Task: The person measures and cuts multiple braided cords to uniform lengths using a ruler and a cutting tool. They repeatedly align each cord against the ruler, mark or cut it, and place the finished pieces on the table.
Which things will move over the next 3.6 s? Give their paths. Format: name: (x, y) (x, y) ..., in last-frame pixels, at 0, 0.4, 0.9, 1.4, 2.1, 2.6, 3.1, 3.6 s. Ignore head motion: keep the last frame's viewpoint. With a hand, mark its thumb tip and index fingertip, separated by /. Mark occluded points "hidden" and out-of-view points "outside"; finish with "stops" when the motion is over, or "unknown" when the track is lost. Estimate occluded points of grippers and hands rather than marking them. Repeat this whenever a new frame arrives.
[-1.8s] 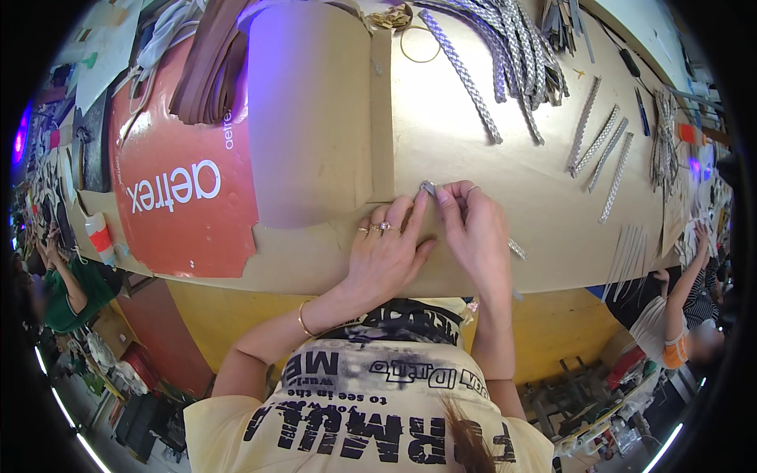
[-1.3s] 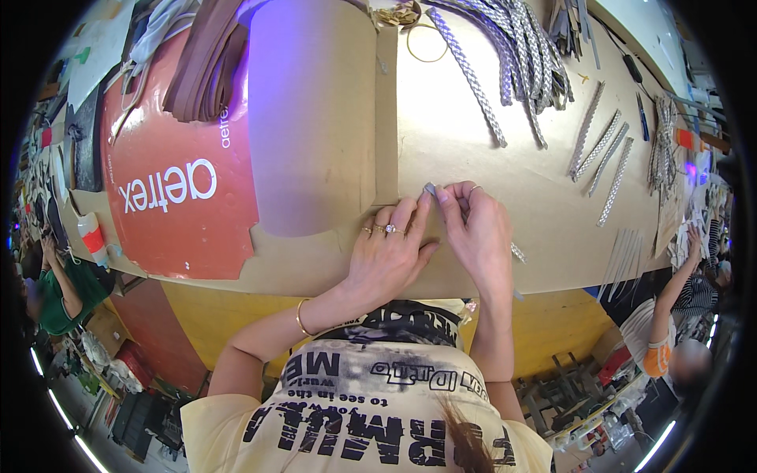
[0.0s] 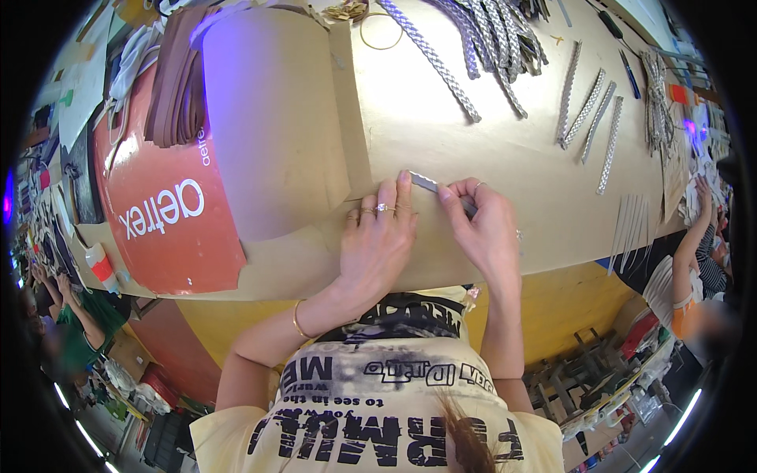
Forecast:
silver braided cord: (466, 203) (463, 203) (465, 204) (461, 203) (458, 201) (453, 199) (449, 199) (445, 199)
gray backing strip: (466, 206) (462, 204) (464, 206) (461, 205) (458, 203) (453, 201) (448, 201) (445, 201)
left hand: (406, 220)/(402, 175) (403, 221)/(399, 175) (426, 236)/(422, 179) (425, 241)/(440, 189) (448, 257)/(450, 195) (458, 262)/(479, 211) unknown
right hand: (445, 188)/(450, 199) (442, 188)/(448, 201) (463, 199)/(471, 212) (483, 211)/(484, 223) (502, 223)/(504, 236) (501, 222)/(504, 235) (507, 228)/(507, 237) (507, 232)/(514, 240)

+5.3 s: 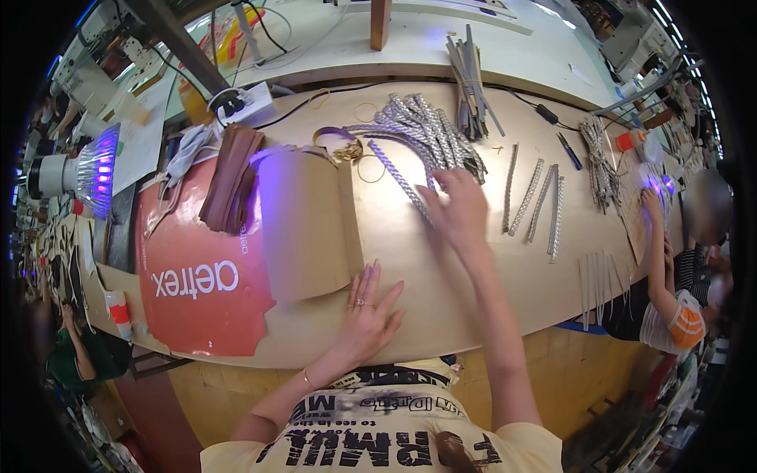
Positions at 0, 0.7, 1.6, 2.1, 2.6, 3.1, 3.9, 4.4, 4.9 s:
silver braided cord: (402, 182) (433, 251) (443, 264) (442, 254) (439, 275) (428, 292) (434, 289) stops
gray backing strip: hidden hidden hidden hidden hidden hidden (511, 308) (458, 328) (438, 298)
left hand: (399, 314)/(397, 284) (389, 306)/(384, 280) (419, 301)/(419, 264) (421, 296)/(424, 264) (431, 306)/(434, 267) (409, 325)/(414, 283) (424, 319)/(429, 302) (417, 312)/(421, 315) (393, 293)/(398, 271)
right hand: (445, 186)/(459, 176) (437, 266)/(437, 256) (465, 297)/(462, 277) (468, 272)/(469, 265) (465, 289)/(467, 291) (581, 265)/(585, 266) (500, 298)/(502, 285) (430, 323)/(429, 308) (415, 279)/(414, 287)

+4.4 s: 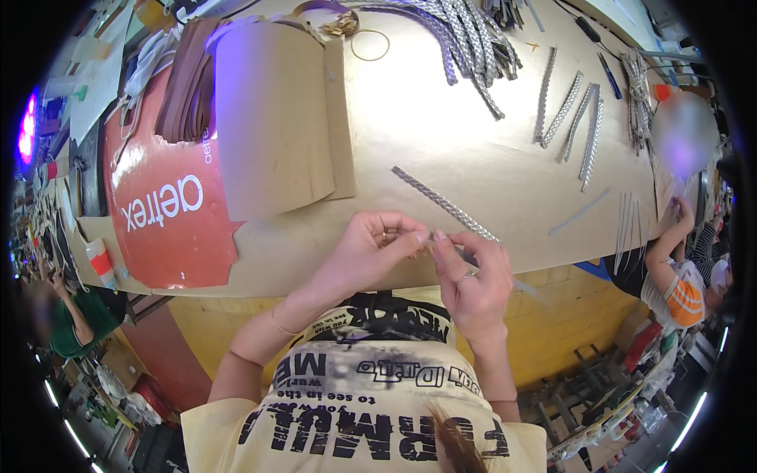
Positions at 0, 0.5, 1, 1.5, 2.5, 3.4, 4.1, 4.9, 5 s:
gray backing strip: (475, 261) (450, 217) (449, 203) (448, 203) (449, 204) (447, 207) (444, 207) stops
left hand: (425, 235)/(429, 238) (394, 206)/(401, 179) (396, 216)/(404, 181) (394, 216)/(398, 172) (378, 219)/(390, 166) unknown
right hand: (440, 250)/(440, 231) (423, 191)/(421, 200) (420, 176)/(418, 184) (419, 174)/(419, 186) (441, 194)/(444, 210) (471, 219)/(478, 236) (475, 219)/(483, 236) (487, 230)/(490, 244) (490, 232)/(495, 249)

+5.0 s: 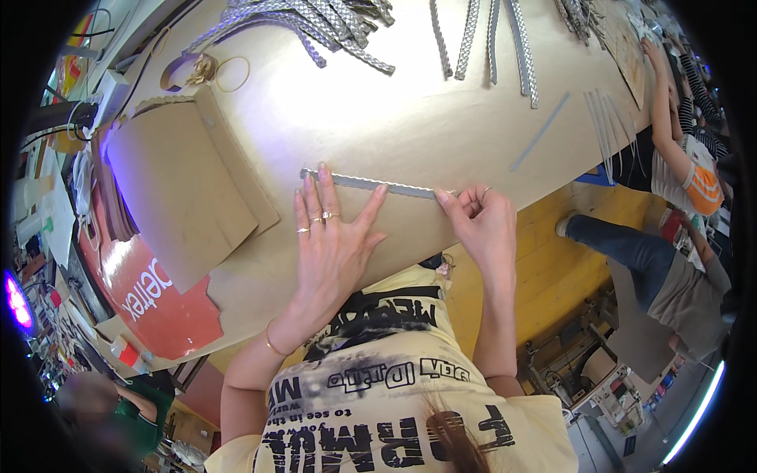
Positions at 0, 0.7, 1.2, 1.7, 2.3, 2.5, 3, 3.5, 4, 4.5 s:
right hand: (442, 194)/(458, 208) (452, 193)/(472, 204) (458, 199)/(464, 198) (462, 203)/(465, 201) (460, 194)/(461, 197) (459, 198)/(459, 201) (463, 192)/(463, 196) (461, 193)/(462, 194) (434, 223)/(439, 190) (447, 206)/(477, 179)

